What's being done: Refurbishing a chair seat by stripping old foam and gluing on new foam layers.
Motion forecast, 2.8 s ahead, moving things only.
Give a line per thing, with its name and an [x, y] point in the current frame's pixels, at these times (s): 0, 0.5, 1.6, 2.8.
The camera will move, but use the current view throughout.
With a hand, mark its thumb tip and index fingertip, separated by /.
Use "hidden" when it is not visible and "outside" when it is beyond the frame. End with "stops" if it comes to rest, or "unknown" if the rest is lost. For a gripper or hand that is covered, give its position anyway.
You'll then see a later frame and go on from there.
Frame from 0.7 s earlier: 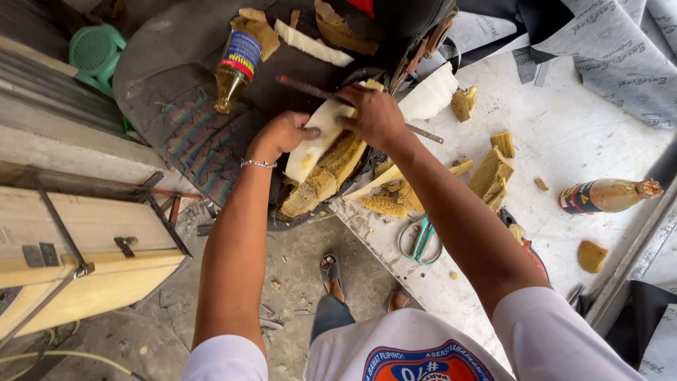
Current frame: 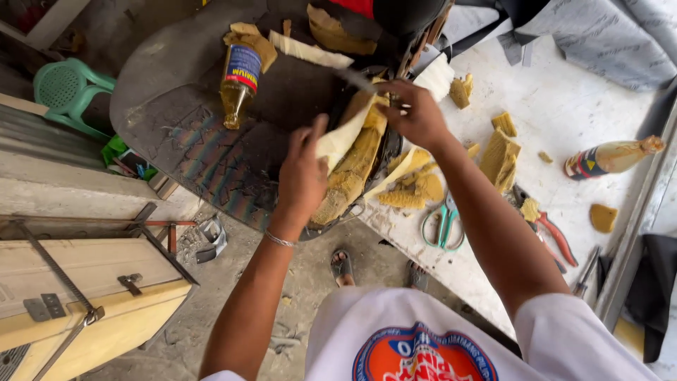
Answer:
white foam strip with glue stains: [343, 138] [368, 171] [352, 139] [368, 154]
hacksaw blade: [370, 88] [400, 99] [399, 96] [431, 123]
left hand: [323, 159]/[319, 116] [403, 128]/[405, 115] [379, 92]/[372, 92] [417, 88]/[438, 58]
right hand: [374, 105]/[370, 87] [407, 107]/[400, 91] [407, 107]/[401, 96] [455, 140]/[441, 124]

